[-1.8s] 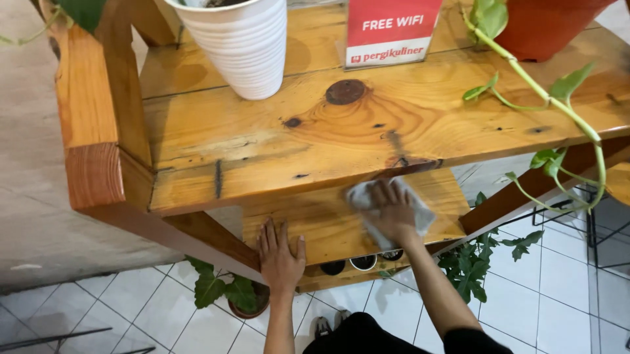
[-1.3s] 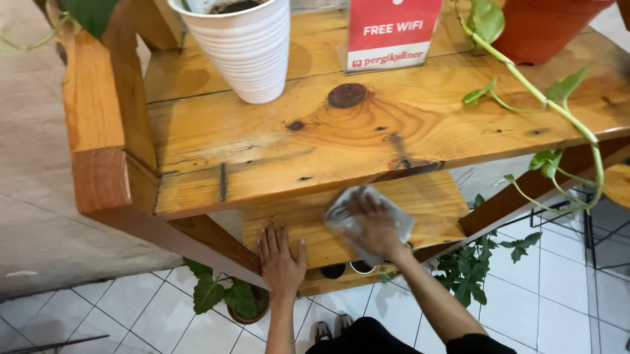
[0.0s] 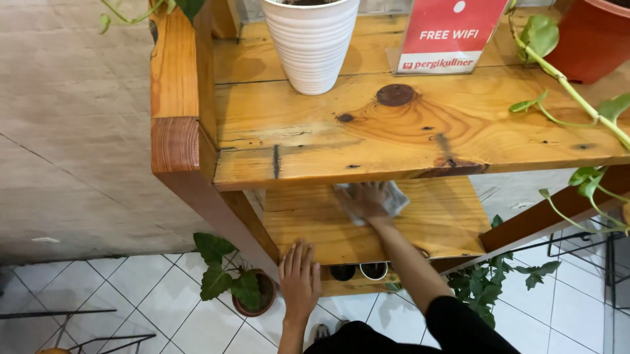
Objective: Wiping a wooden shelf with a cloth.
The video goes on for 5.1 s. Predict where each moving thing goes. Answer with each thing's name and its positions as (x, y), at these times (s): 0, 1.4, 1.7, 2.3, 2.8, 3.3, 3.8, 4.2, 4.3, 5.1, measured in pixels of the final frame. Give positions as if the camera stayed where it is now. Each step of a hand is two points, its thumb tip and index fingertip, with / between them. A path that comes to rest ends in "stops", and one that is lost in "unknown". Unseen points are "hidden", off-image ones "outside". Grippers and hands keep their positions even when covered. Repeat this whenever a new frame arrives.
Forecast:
gray cleaning cloth: (371, 198) (314, 219) (305, 199) (344, 206) (415, 206) (457, 203) (460, 203) (447, 224) (462, 207) (437, 209)
left hand: (318, 262)/(312, 245) (320, 286)/(301, 260) (320, 287)/(299, 261) (321, 285)/(304, 262) (347, 264)/(327, 246) (349, 236)/(327, 219) (351, 235)/(332, 219) (350, 235)/(332, 219) (351, 234)/(333, 219) (347, 235)/(327, 219)
right hand: (336, 191)/(352, 183) (294, 235)/(287, 213) (276, 201)/(281, 183) (314, 205)/(318, 201) (383, 190)/(391, 167) (425, 185)/(448, 168) (435, 191)/(456, 178) (418, 217)/(435, 197) (435, 196)/(455, 182) (411, 201)/(425, 181)

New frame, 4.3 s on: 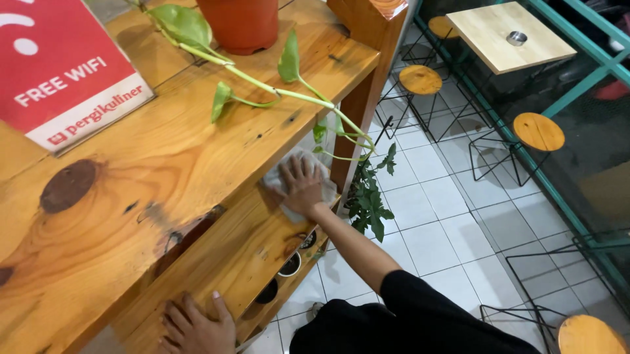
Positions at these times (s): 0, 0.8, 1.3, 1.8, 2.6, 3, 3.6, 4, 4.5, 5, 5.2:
gray cleaning cloth: (299, 182) (280, 201) (272, 208) (278, 202) (273, 239) (250, 239) (223, 276) (215, 262) (216, 260) (219, 257) (204, 302)
left hand: (215, 294)/(185, 298) (214, 296)/(183, 297) (206, 299)/(175, 302) (203, 301)/(173, 303) (202, 303)/(171, 304) (196, 304)/(172, 307) (188, 310)/(172, 310) (189, 312)/(166, 313) (189, 320)/(162, 315) (203, 343)/(174, 338) (206, 347)/(176, 341)
right hand: (271, 190)/(280, 163) (251, 214)/(254, 182) (238, 219)/(244, 192) (249, 211)/(254, 198) (261, 249)/(238, 228) (234, 249)/(230, 230) (202, 295)/(195, 274) (181, 281)/(191, 264) (183, 281)/(182, 255) (179, 272)/(192, 249) (179, 329)/(168, 304)

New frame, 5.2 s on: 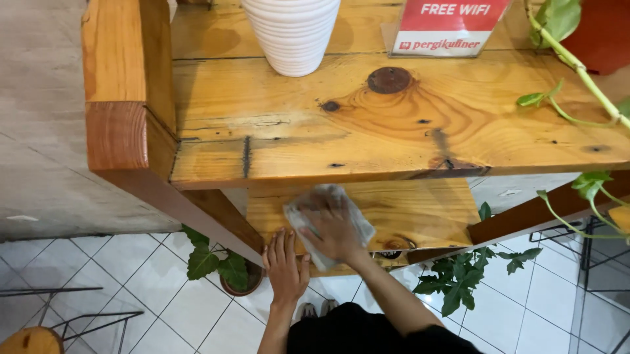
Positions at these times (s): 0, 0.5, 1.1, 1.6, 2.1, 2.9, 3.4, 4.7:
gray cleaning cloth: (328, 224) (312, 223) (312, 228) (334, 226) (358, 220) (427, 212) (443, 216) (409, 219)
left hand: (307, 255)/(292, 233) (308, 265)/(281, 237) (308, 274)/(283, 243) (309, 260)/(292, 235) (312, 255)/(295, 235) stops
right hand: (303, 227)/(304, 205) (287, 228)/(284, 205) (285, 238)/(287, 212) (309, 229)/(311, 205) (333, 219)/(339, 194) (395, 198)/(411, 180) (412, 201)/(428, 183) (382, 212)/(394, 189)

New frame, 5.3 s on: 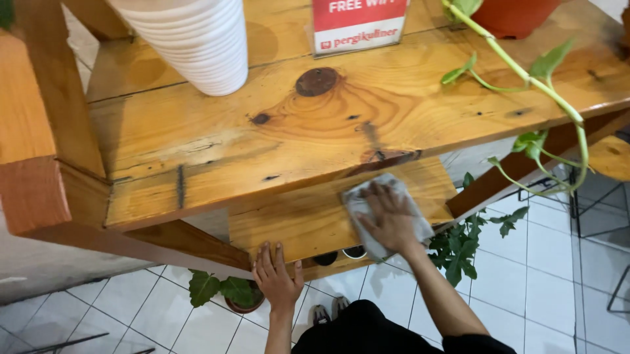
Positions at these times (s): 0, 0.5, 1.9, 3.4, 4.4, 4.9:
gray cleaning cloth: (387, 214) (378, 213) (381, 161) (296, 235) (261, 222) (254, 221)
left hand: (298, 259)/(278, 244) (295, 260)/(274, 244) (294, 260)/(271, 244) (280, 266)/(259, 258) (276, 268)/(256, 265) (273, 275)/(257, 263)
right hand: (359, 214)/(366, 186) (353, 216)/(354, 187) (368, 164)/(372, 167) (275, 249)/(268, 213) (245, 239)/(234, 212) (234, 240)/(225, 216)

